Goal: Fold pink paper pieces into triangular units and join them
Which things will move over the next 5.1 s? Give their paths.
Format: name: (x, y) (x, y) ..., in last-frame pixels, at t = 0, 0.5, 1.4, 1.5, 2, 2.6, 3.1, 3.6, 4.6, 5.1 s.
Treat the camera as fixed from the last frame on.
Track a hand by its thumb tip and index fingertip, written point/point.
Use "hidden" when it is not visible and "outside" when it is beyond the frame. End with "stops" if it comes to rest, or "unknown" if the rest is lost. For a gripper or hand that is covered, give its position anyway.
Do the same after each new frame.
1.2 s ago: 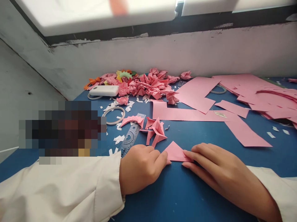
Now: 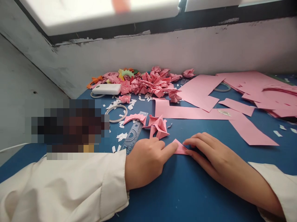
pink paper triangle unit: (180, 148) (176, 147) (194, 168) (200, 175) (194, 161) (193, 167) (186, 167) (189, 164) (185, 171) (190, 180)
left hand: (164, 148)/(169, 151) (164, 156)/(164, 157) (182, 169)/(179, 174) (186, 177)/(186, 183) (187, 167)/(176, 180) (188, 170)/(184, 184) (204, 172)/(185, 177) (193, 170)/(185, 177) (184, 174)/(178, 187) (186, 181)/(173, 185)
right hand: (188, 149)/(185, 149) (201, 160)/(184, 156) (201, 154)/(200, 160) (203, 158)/(204, 167) (186, 157)/(195, 173) (191, 161)/(195, 174) (194, 173)/(178, 151) (190, 163)/(190, 172) (184, 165)/(195, 183) (187, 174)/(202, 193)

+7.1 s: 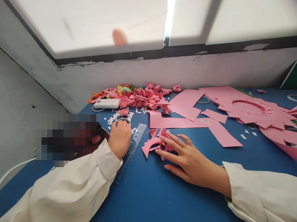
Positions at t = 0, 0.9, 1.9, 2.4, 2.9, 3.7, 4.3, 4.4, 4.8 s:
thin white tape roll: (122, 124) (156, 150) (157, 150) (156, 152) (142, 137) (132, 123) stops
curved chain of joined pink units: (151, 144) (159, 134) (159, 134) (159, 134) (159, 134) (159, 134) (154, 160) (154, 164) (142, 161)
left hand: (136, 130)/(134, 122) (167, 164)/(167, 172) (165, 164)/(167, 169) (164, 165)/(166, 172) (150, 140)/(152, 150) (150, 139)/(159, 140) (158, 137)/(155, 145) (160, 139)/(158, 147) (159, 142)/(162, 143)
right hand: (167, 160)/(158, 151) (175, 158)/(162, 145) (173, 161)/(169, 163) (181, 166)/(167, 165) (180, 177)/(174, 184) (166, 148)/(165, 138) (168, 145)/(168, 135) (168, 146)/(168, 136) (168, 157)/(167, 147)

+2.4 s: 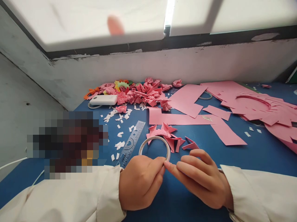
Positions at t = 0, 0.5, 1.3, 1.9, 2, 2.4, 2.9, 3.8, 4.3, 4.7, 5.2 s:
thin white tape roll: (155, 152) (140, 136) (130, 121) stops
curved chain of joined pink units: (158, 133) (158, 133) (158, 133) (152, 162) (152, 166) (140, 163) (155, 153) (159, 168) (163, 174) stops
left hand: (163, 168)/(165, 175) (147, 141)/(150, 151) (148, 139)/(158, 139) (156, 136)/(154, 145) (159, 139)/(156, 147) (158, 141)/(161, 143) (158, 151)/(167, 149) (170, 177)/(164, 154) (171, 164)/(172, 179) (171, 165)/(173, 176) (167, 166)/(164, 176)
right hand: (182, 169)/(166, 167) (181, 183)/(174, 190) (165, 148)/(164, 136) (167, 145)/(168, 134) (167, 146)/(168, 135) (167, 158)/(166, 147) (168, 159)/(166, 148) (169, 161)/(166, 151) (181, 174)/(166, 160) (181, 189)/(164, 163) (180, 189)/(165, 165)

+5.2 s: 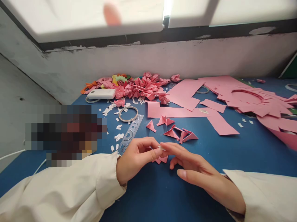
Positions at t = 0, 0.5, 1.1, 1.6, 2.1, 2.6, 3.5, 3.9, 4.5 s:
curved chain of joined pink units: (159, 158) (159, 158) (159, 156) (159, 156) (159, 157) (156, 139) (153, 135) (151, 136) (150, 138)
left hand: (165, 149)/(162, 159) (155, 139)/(155, 130) (163, 154)/(157, 154) (164, 155)/(158, 154) (164, 162)/(158, 156) (163, 148)/(155, 163) (164, 142)/(163, 142) (164, 144)/(163, 143) (162, 142)/(161, 141)
right hand: (176, 170)/(163, 147) (179, 159)/(164, 150) (176, 161)/(162, 155) (174, 160)/(161, 156) (173, 160)/(161, 157) (179, 157)/(167, 146) (168, 166)/(161, 138) (167, 166)/(159, 139) (167, 163)/(157, 142)

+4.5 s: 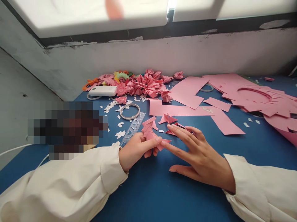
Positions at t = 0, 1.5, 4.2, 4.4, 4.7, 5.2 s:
curved chain of joined pink units: (152, 135) hidden (157, 130) (156, 131) (156, 131) (156, 136)
pink paper triangle unit: (171, 131) (171, 131) (171, 131) (171, 131) (179, 158) (184, 143)
right hand: (170, 161)/(159, 140) (177, 136)/(171, 124) (188, 142)/(178, 129) (179, 151)/(173, 149) (173, 155)/(178, 160) (177, 149)/(175, 142)

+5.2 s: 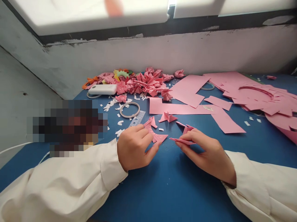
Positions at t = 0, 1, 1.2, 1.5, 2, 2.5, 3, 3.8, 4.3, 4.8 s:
curved chain of joined pink units: (155, 134) (161, 155) (162, 155) (158, 152) (160, 153) (162, 158) (163, 159) (163, 163) stops
pink paper triangle unit: (182, 142) (180, 150) (181, 149) (180, 149) (181, 149) (181, 151) (180, 152) (178, 154) stops
left hand: (159, 142)/(154, 139) (168, 158)/(159, 152) (168, 157)/(162, 154) (169, 157)/(162, 149) (165, 154)/(161, 151) (169, 159)/(163, 155) (170, 159)/(165, 157) (170, 163)/(164, 160) (169, 161)/(163, 158) (170, 162)/(163, 156)
right hand: (176, 147)/(174, 140) (168, 153)/(183, 162) (167, 153)/(182, 162) (168, 154)/(177, 161) (168, 156)/(169, 154) (166, 156)/(169, 155) (165, 155)/(168, 155) (165, 158)/(176, 165) (167, 158)/(174, 164) (168, 155)/(178, 167)

